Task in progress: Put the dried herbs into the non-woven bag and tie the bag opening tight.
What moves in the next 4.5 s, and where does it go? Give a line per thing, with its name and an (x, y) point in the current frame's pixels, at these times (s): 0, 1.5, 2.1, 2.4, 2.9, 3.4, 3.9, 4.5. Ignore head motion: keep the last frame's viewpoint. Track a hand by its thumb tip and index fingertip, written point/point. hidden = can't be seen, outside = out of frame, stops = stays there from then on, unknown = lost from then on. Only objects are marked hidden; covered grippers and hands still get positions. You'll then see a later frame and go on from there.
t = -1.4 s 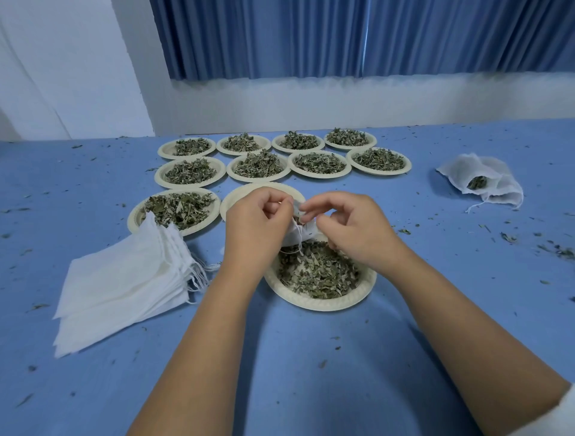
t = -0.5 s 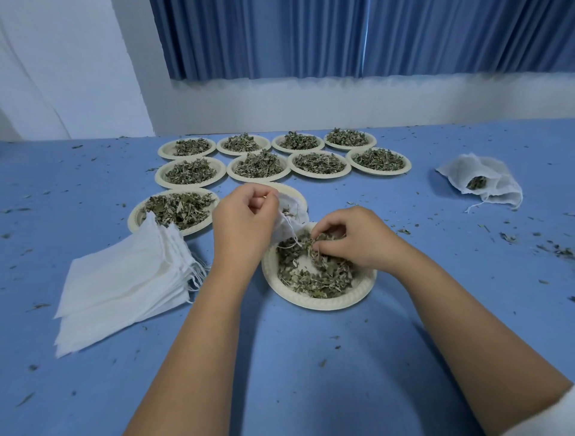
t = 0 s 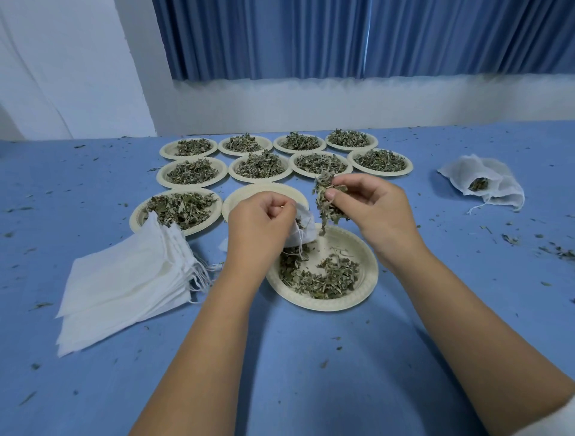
white non-woven drawstring bag: (300, 227) (296, 231) (312, 236) (301, 227) (297, 228) (306, 240) (312, 226) (320, 237)
clump of dried herbs: (328, 200) (311, 227) (324, 242) (313, 225) (305, 219) hidden hidden hidden
left hand: (287, 204)/(297, 209) (292, 205)/(302, 208) (313, 215)/(319, 218) (292, 202)/(299, 205) (288, 202)/(297, 205) (310, 212)/(315, 217) (306, 204)/(311, 208) (322, 214)/(328, 221)
right hand: (326, 194)/(329, 183) (306, 220)/(315, 205) (311, 224)/(314, 228) (314, 203)/(312, 215) (311, 225)/(314, 219) (307, 233)/(302, 241) (302, 225)/(309, 205) (312, 228)/(313, 230)

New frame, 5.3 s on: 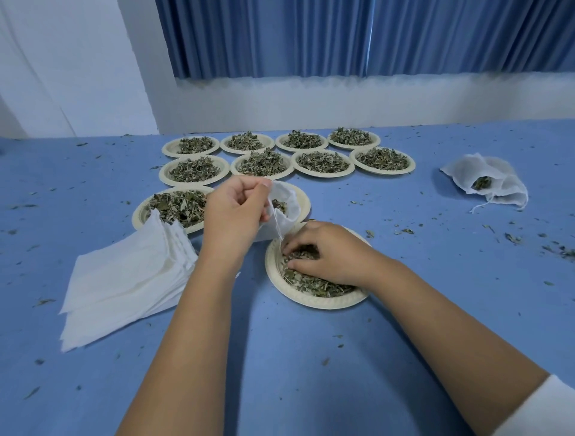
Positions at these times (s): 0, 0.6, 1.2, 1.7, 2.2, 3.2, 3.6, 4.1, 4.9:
white non-woven drawstring bag: (279, 214) (285, 214) (280, 215) (271, 213) (258, 210) (308, 232) (285, 214) (301, 222) (303, 219)
stringy clump of dried herbs: (304, 259) (314, 262) (324, 213) (332, 202) (332, 206) (340, 193) (339, 200) (340, 191) (317, 195)
left hand: (264, 182)/(271, 186) (272, 186)/(279, 192) (265, 184)/(273, 187) (256, 182)/(265, 182) (237, 177)/(246, 176) (305, 207)/(311, 210) (268, 197)/(287, 197) (301, 210)/(304, 210) (303, 203)/(299, 187)
right hand: (286, 263)/(282, 251) (305, 272)/(300, 257) (318, 212)/(323, 201) (329, 197)/(329, 191) (327, 202)/(329, 197) (337, 188)/(336, 184) (334, 195)/(335, 193) (338, 185)/(338, 181) (316, 198)/(318, 181)

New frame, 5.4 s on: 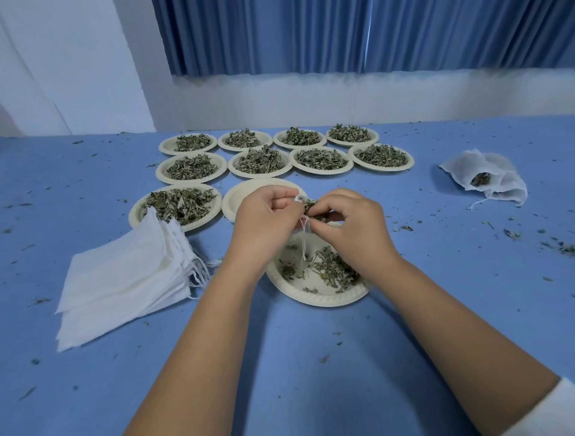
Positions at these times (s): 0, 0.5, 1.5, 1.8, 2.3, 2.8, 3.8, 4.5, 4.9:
white non-woven drawstring bag: (301, 218) (299, 224) (304, 218) (302, 219) (295, 217) (253, 192) (285, 215) (282, 231) (282, 231)
stringy clump of dried herbs: (317, 211) (304, 214) hidden hidden hidden hidden hidden hidden hidden
small clump of dried herbs: (334, 268) (334, 268) (334, 268) (334, 268) (334, 268) (329, 259) (317, 261) (315, 260) (315, 253)
left hand: (298, 203)/(300, 194) (289, 209)/(299, 201) (283, 201)/(293, 196) (283, 200)/(290, 194) (285, 189)/(292, 193) (232, 163)/(243, 164) (279, 191)/(285, 184) (295, 227)/(303, 212) (292, 209)/(291, 209)
right hand: (307, 221)/(306, 215) (302, 221)/(313, 208) (311, 209)/(312, 205) (312, 212)/(311, 210) (321, 220)/(311, 214) (312, 271)/(304, 250) (310, 285)/(293, 249) (301, 275)/(299, 263) (308, 262)/(293, 247)

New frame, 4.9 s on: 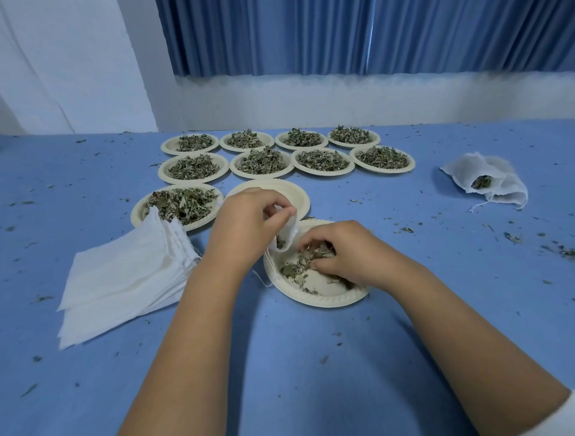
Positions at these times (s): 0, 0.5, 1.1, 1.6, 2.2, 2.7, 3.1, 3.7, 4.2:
white non-woven drawstring bag: (283, 232) (284, 236) (289, 228) (297, 236) (300, 237) (298, 227) (302, 227) (286, 222) (289, 223)
small clump of dried herbs: (316, 253) (320, 257) (307, 222) (313, 225) (306, 221) (300, 217) hidden hidden hidden
left hand: (293, 209)/(292, 210) (297, 223)/(297, 226) (297, 199)/(293, 195) (309, 211)/(313, 217) (305, 209)/(312, 215) (291, 199)/(295, 205) (294, 202)/(298, 208) (275, 190)/(280, 197) (279, 190)/(282, 199)
right hand: (309, 263)/(294, 248) (313, 266)/(307, 251) (301, 230)/(307, 207) (313, 230)/(304, 217) (303, 228)/(300, 225) (307, 223)/(308, 217) (298, 222)/(311, 205) (311, 216)/(298, 224) (295, 282)/(287, 277)

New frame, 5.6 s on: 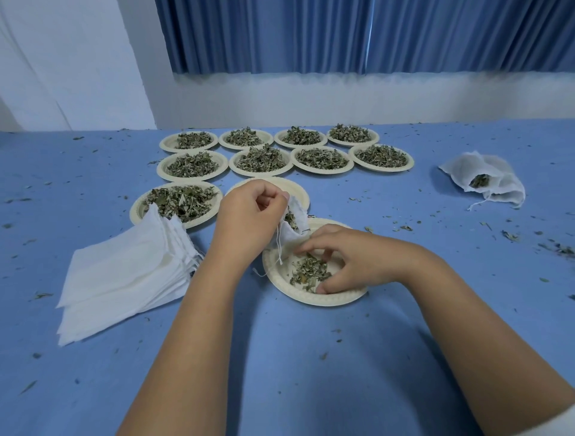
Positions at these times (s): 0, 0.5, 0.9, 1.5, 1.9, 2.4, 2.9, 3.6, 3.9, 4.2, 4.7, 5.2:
white non-woven drawstring bag: (292, 223) (292, 223) (292, 223) (292, 221) (297, 232) (296, 231) (299, 232) (300, 227) stops
pinch of dried herb crumbs: (310, 271) (310, 273) (312, 268) (312, 220) (313, 220) (304, 221) (309, 219) (307, 220) (304, 221) (305, 222) (304, 221) hidden
left hand: (283, 191)/(287, 199) (283, 193)/(287, 201) (283, 192)/(286, 201) (285, 192)/(287, 200) (305, 209)/(306, 216) (299, 205)/(304, 209) (305, 204)/(308, 211) (295, 201)/(298, 207) (292, 200)/(293, 208) (294, 201)/(294, 209) (293, 200)/(295, 207) (295, 197)/(299, 204)
right hand: (313, 290)/(291, 251) (299, 289)/(288, 283) (300, 283)/(291, 283) (311, 222)/(308, 214) (297, 230)/(319, 211) (301, 219)/(301, 214) (304, 221)/(315, 212) (303, 230)/(319, 218) (314, 275)/(323, 261) (314, 280)/(309, 276) (317, 219)/(319, 210) (304, 214)/(303, 210)

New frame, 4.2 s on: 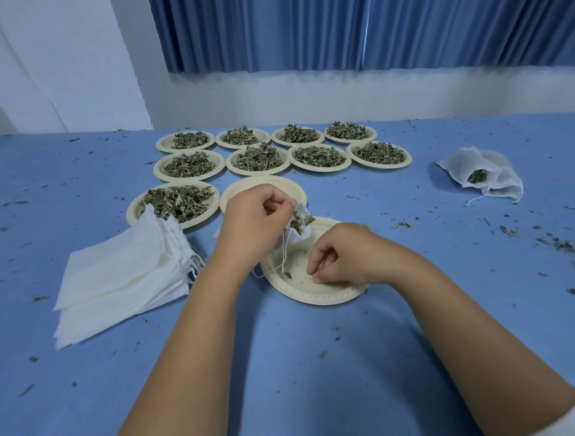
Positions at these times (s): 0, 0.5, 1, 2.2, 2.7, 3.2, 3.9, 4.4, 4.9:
right hand: (312, 278)/(307, 275) (314, 217)/(316, 208) (301, 212)/(299, 208) (313, 211)/(297, 208) (313, 216)/(285, 225) (346, 235)/(336, 242) (325, 242)/(293, 247) (293, 278)/(282, 266) (285, 271)/(278, 270)

